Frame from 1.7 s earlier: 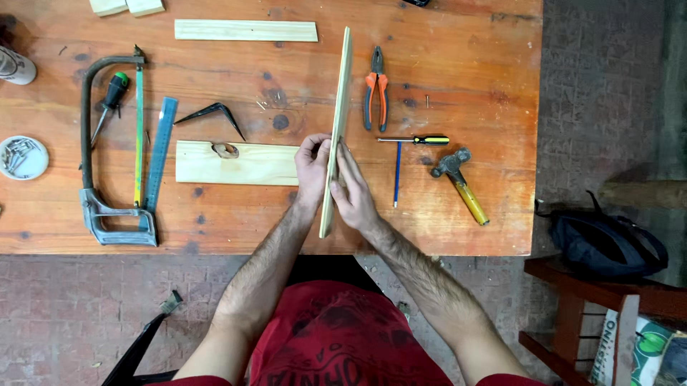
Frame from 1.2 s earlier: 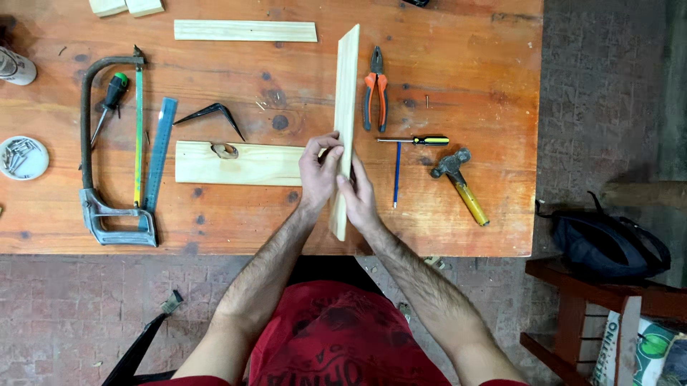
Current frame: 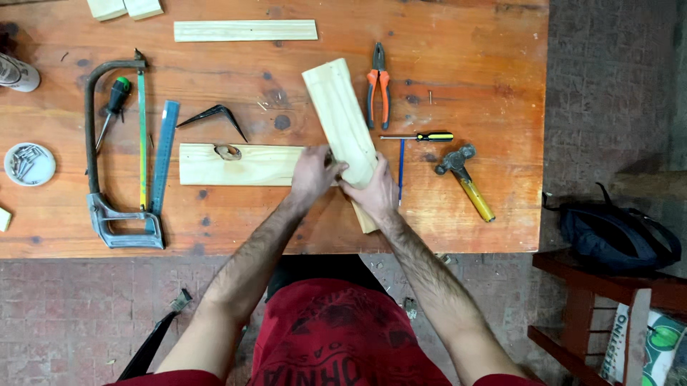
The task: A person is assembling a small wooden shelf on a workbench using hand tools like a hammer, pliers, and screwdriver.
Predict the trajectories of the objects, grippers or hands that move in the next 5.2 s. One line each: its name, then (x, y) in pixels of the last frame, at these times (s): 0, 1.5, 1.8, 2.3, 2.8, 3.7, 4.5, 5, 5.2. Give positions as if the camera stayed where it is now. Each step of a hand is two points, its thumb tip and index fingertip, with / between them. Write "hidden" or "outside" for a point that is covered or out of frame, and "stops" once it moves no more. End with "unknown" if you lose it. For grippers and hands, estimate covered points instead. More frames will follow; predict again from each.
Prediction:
pale wooden plank with nail holes: (345, 147) (340, 144) (340, 143) (340, 144) (341, 145) (341, 147) (326, 137) (320, 142) (321, 141)
yellow-handled hammer: (466, 180) (433, 171) (376, 160) (387, 159) (396, 154) (448, 164) (451, 164) (455, 158) (454, 158)
left hand: (347, 167)/(333, 153) (362, 173)/(343, 119) (361, 173)/(341, 118) (360, 174)/(341, 119) (361, 174)/(341, 120) (359, 167)/(351, 133) (322, 147)/(322, 145) (311, 150)/(316, 148) (315, 148)/(317, 145)
right hand: (339, 184)/(375, 153) (424, 178)/(441, 179) (370, 170)/(386, 167) (379, 167)/(397, 163) (389, 161)/(408, 161) (440, 164)/(452, 169) (440, 165)/(462, 164) (443, 162)/(466, 161) (444, 162)/(462, 153)

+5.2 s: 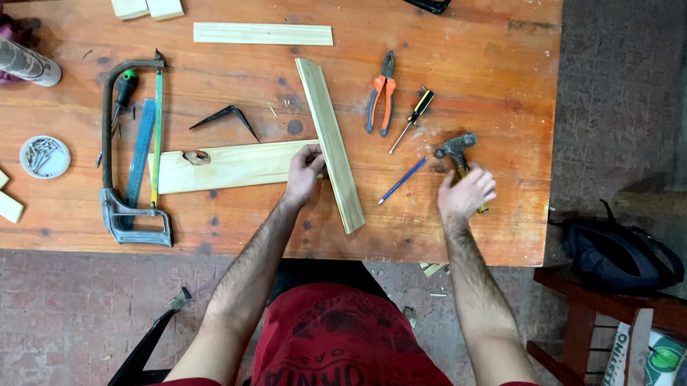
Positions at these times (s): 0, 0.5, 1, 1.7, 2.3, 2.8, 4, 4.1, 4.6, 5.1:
pale wooden plank with nail holes: (331, 147) (339, 137) (342, 138) (345, 137) (297, 125) (275, 125) (317, 149) (317, 149) (310, 143) (308, 147)
orange-handled pliers: (384, 89) (384, 89) (384, 89) (384, 89) (384, 89) (384, 89) (384, 89) (384, 89) (382, 94) (357, 169)
left hand: (325, 154)/(327, 150) (337, 143)/(337, 145) (340, 144)/(340, 146) (341, 149)/(345, 144) (303, 134)/(300, 125) (283, 133)/(278, 125) (313, 153)/(284, 141) (311, 156)/(288, 142) (331, 170)/(313, 121) (321, 163)/(320, 123)
right hand: (451, 173)/(471, 165) (342, 159)/(341, 136) (343, 163)/(345, 136) (355, 167)/(355, 153) (326, 163)/(320, 150) (304, 159)/(299, 129) (396, 127)/(415, 120) (393, 111)/(397, 90) (368, 107)/(374, 109) (360, 184)/(356, 174)

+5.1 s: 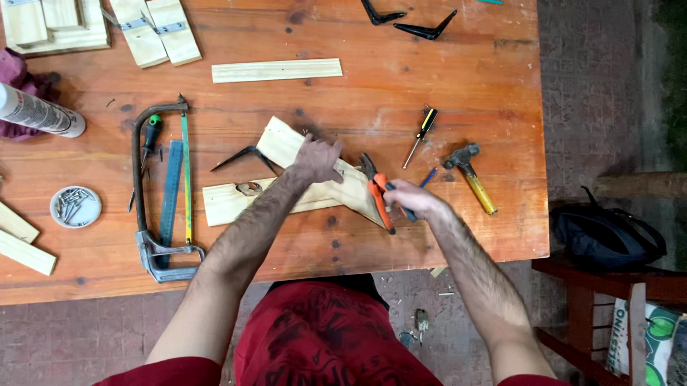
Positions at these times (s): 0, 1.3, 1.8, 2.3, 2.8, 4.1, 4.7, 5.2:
pale wooden plank with nail holes: (327, 172) (339, 161) (340, 153) (341, 142) (319, 97) (342, 124) (348, 124) (337, 124)
orange-handled pliers: (379, 188) (362, 196) (364, 185) (364, 177) (380, 175) (365, 168) (376, 164) (379, 169)
left hand: (342, 185)/(337, 148) (339, 177)/(340, 157) (333, 166)/(336, 158) (332, 158)/(335, 154) (313, 115)/(312, 107) (329, 142)/(328, 137) (342, 138)/(336, 135) (337, 138)/(333, 129)
right hand: (385, 202)/(377, 193) (361, 213)/(350, 200) (363, 199)/(365, 188) (366, 193)/(371, 179) (379, 194)/(367, 178) (370, 190)/(350, 172) (381, 187)/(361, 172) (386, 194)/(365, 177)

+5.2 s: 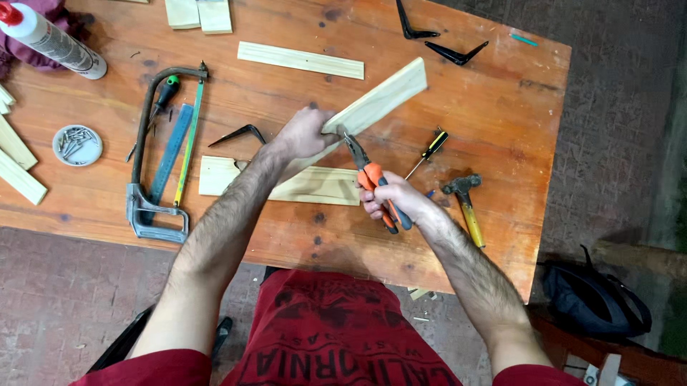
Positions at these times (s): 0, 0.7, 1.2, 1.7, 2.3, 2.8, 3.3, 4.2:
pale wooden plank with nail holes: (343, 125) (332, 178) (328, 179) (321, 183) (324, 184) (324, 184) (324, 184) (313, 189)
orange-handled pliers: (372, 178) (386, 197) (384, 204) (376, 204) (368, 198) (374, 136) (370, 140) (370, 140)
small metal nail: hidden hidden hidden hidden (331, 181) (299, 182) (301, 185) (310, 180)
left hand: (340, 139)/(339, 130) (334, 186)/(335, 168) (322, 212)/(316, 156) (315, 204)/(316, 160) (331, 186)/(326, 186) (298, 184)/(300, 184) (301, 186)/(301, 182) (310, 182)/(312, 176)
right hand: (374, 204)/(358, 183) (387, 217)/(375, 199) (381, 220)/(374, 209) (380, 218)/(380, 204) (374, 215)/(366, 197) (375, 152)/(378, 125) (354, 171)/(360, 138) (326, 213)/(326, 172)

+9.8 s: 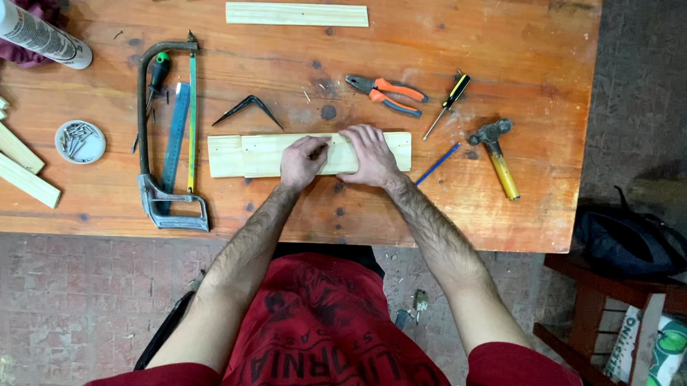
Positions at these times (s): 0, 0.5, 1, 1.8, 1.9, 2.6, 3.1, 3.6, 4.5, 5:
yellow-handled hammer: (497, 157) (497, 157) (496, 158) (353, 155) (351, 155) (368, 150) (370, 152) (344, 151) (343, 153) (356, 172)
left hand: (327, 148)/(331, 141) (323, 150)/(317, 118) (325, 151)/(319, 122) (326, 152)/(317, 120) (325, 152)/(316, 118) (327, 151)/(326, 130) (331, 180)/(317, 129) stops
right hand: (341, 177)/(340, 133) (374, 153)/(385, 118) (480, 157)/(499, 148) (345, 158)/(357, 148) (345, 158)/(358, 151) (359, 149)/(372, 147) (365, 151)/(376, 152) (340, 151)/(354, 147) (340, 154)/(353, 148) (351, 171)/(360, 169)

